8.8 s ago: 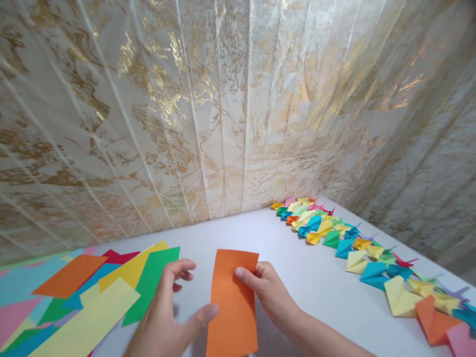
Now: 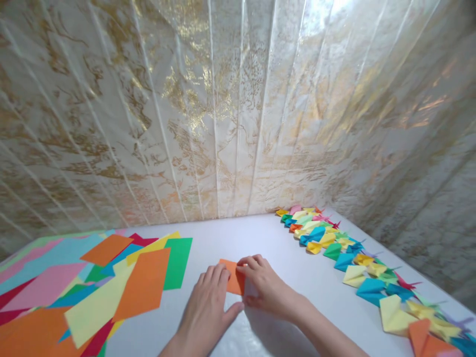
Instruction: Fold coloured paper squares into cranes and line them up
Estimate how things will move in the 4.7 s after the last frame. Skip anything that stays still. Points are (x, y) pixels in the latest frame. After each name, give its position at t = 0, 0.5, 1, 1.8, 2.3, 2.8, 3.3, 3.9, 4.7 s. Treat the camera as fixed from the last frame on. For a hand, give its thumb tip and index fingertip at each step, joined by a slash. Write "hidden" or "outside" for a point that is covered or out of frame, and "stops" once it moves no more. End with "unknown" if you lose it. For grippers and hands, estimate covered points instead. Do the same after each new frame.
small orange paper square: (234, 278) (227, 278) (223, 286) (219, 293) (219, 292) (219, 292) (219, 291) (225, 287) (222, 290)
left hand: (233, 301)/(231, 283) (220, 290)/(228, 290) unknown
right hand: (249, 301)/(234, 277) (235, 300)/(226, 291) (229, 287)/(226, 290) (223, 283)/(218, 287) (220, 284)/(218, 286) (219, 284)/(218, 285) (220, 283)/(219, 285) (224, 291)/(221, 282) (225, 290)/(222, 290)

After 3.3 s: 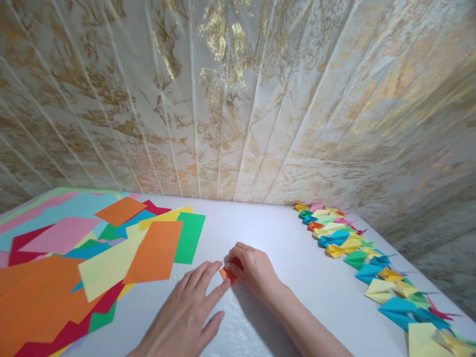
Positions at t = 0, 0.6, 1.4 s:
left hand: (212, 305)/(230, 281) (209, 302)/(227, 282) (205, 300)/(230, 291)
right hand: (229, 266)/(228, 267) (234, 275)/(232, 265) (235, 274)/(232, 274)

